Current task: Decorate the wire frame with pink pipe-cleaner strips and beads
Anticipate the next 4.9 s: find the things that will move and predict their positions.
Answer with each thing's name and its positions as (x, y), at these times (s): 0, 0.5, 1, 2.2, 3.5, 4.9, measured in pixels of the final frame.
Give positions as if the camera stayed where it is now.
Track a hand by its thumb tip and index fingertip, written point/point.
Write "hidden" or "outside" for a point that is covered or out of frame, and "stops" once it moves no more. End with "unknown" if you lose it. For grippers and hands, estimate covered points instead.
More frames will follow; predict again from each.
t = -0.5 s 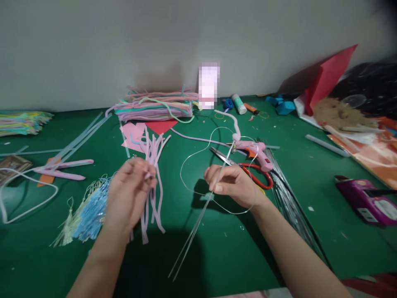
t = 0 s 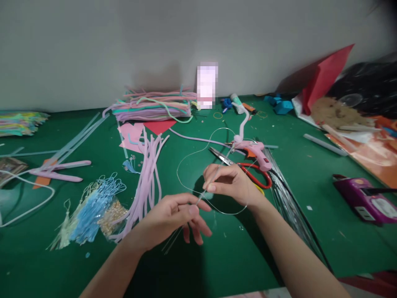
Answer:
gourd-shaped wire frame with pink pipe cleaner: (218, 167) (218, 167) (216, 167) (205, 166) (193, 159) (191, 158)
left hand: (201, 204)/(206, 212) (200, 200)/(204, 206) (202, 196)/(199, 200) (197, 193)/(191, 200) (185, 193)/(183, 200) (185, 189)/(183, 198)
right hand: (205, 191)/(206, 188) (204, 190)/(206, 187) (201, 195)/(202, 192) (200, 196)/(200, 182) (188, 207)/(180, 189) (220, 182)/(230, 205)

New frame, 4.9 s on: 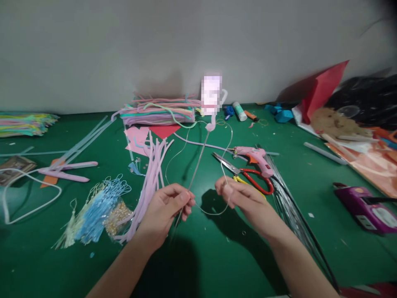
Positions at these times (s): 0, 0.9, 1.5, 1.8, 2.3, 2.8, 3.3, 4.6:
gourd-shaped wire frame with pink pipe cleaner: (198, 161) (188, 160) (186, 157) (199, 165) (220, 173) (219, 164) (203, 154) (193, 150)
pink hot glue gun: (256, 156) (256, 156) (256, 156) (256, 156) (256, 156) (256, 156) (256, 156) (267, 147)
left hand: (192, 191)/(189, 200) (183, 185)/(185, 192) (183, 183)/(184, 189) (191, 192)/(187, 200) (202, 203)/(201, 204) (198, 196)/(205, 210) (190, 188)/(192, 203) (188, 180)/(187, 191)
right hand: (226, 185)/(235, 208) (221, 187)/(217, 186) (225, 200)/(212, 193) (213, 220)/(206, 192) (205, 191)/(207, 185) (212, 169)/(213, 169) (241, 147)/(232, 146) (246, 158)/(258, 159)

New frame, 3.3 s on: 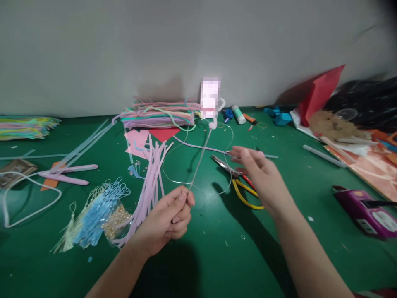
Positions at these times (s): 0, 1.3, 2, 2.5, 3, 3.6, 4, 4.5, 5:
gourd-shaped wire frame with pink pipe cleaner: (201, 157) (191, 153) (194, 153) (193, 153) (194, 152) (190, 153) (180, 151) (186, 151) (195, 150)
pink hot glue gun: (254, 156) (264, 150) (233, 175) (233, 176) (234, 175) (233, 176) (234, 180) (249, 195) (274, 203)
left hand: (188, 191)/(190, 206) (186, 184)/(186, 194) (185, 186)/(189, 195) (185, 186)/(189, 195) (186, 186)/(190, 196) (187, 185)/(189, 191) (185, 184)/(186, 192) (197, 186)/(192, 197) (206, 187)/(200, 196)
right hand: (238, 151)/(230, 149) (244, 161)/(255, 162) (227, 182)/(240, 201) (226, 182)/(240, 203) (228, 182)/(242, 203) (226, 182)/(239, 202) (226, 182)/(236, 203) (231, 187)/(239, 185) (249, 192)/(262, 197)

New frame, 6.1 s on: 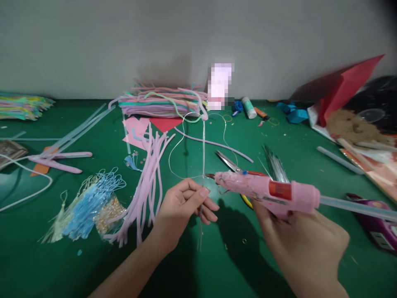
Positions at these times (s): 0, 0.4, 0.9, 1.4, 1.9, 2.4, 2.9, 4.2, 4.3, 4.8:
gourd-shaped wire frame with pink pipe cleaner: (204, 147) (203, 146) (207, 147) (206, 146) (208, 146) (210, 146) (209, 147) (214, 149) (216, 146) (206, 138)
pink hot glue gun: (270, 193) (268, 193) (264, 191) (263, 150) (256, 157) stops
left hand: (211, 188)/(207, 197) (211, 187)/(205, 197) (210, 188)/(206, 197) (211, 189)/(207, 197) (213, 189)/(208, 197) (214, 192)/(209, 200) (213, 190)/(210, 199) (209, 189)/(207, 194) (207, 187)/(205, 191) (201, 184)/(203, 196)
right hand: (257, 194)/(271, 228) (258, 196)/(273, 232) (258, 194)/(273, 230) (247, 155)/(260, 166) (224, 190)/(224, 175) (222, 180)/(221, 181) (220, 181)/(219, 182) (212, 195)/(218, 176) (222, 198)/(226, 171) (228, 165)/(215, 168)

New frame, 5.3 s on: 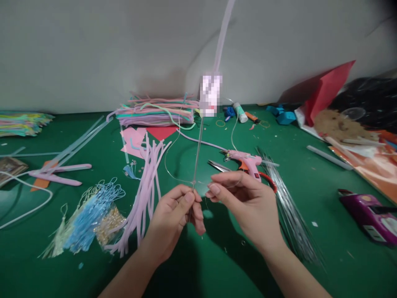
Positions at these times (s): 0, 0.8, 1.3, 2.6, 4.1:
gourd-shaped wire frame with pink pipe cleaner: (198, 147) (204, 149) (205, 149) (215, 154) (211, 162)
left hand: (195, 191)/(198, 202) (202, 193)/(201, 200) (204, 196)/(202, 197) (207, 201)/(205, 201) (197, 194)/(194, 205)
right hand: (209, 188)/(212, 181) (208, 189)/(206, 183) (208, 190)/(207, 183) (204, 176)/(205, 179) (197, 180)/(199, 185)

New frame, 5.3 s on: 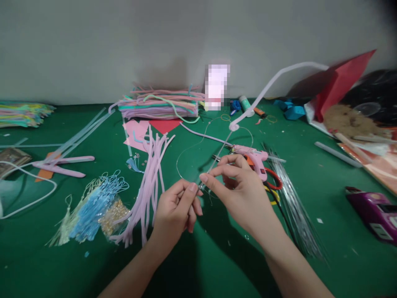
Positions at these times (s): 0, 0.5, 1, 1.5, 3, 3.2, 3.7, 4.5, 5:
gourd-shaped wire frame with pink pipe cleaner: (217, 156) (217, 156) (216, 156) (217, 156) (220, 155) (212, 150) (203, 144) (206, 146) (206, 146)
left hand: (195, 182)/(200, 196) (192, 181)/(195, 191) (189, 179)/(189, 185) (191, 180)/(191, 185) (202, 189)/(196, 194) (196, 185)/(193, 192) (193, 184)/(190, 190) (194, 185)/(191, 191) (195, 185)/(189, 186)
right hand: (201, 175)/(204, 179) (200, 174)/(202, 179) (201, 174)/(202, 179) (201, 175)/(204, 181) (203, 172)/(207, 176) (217, 169)/(223, 160) (199, 186)/(197, 185) (202, 186)/(202, 190) (203, 186)/(202, 189)

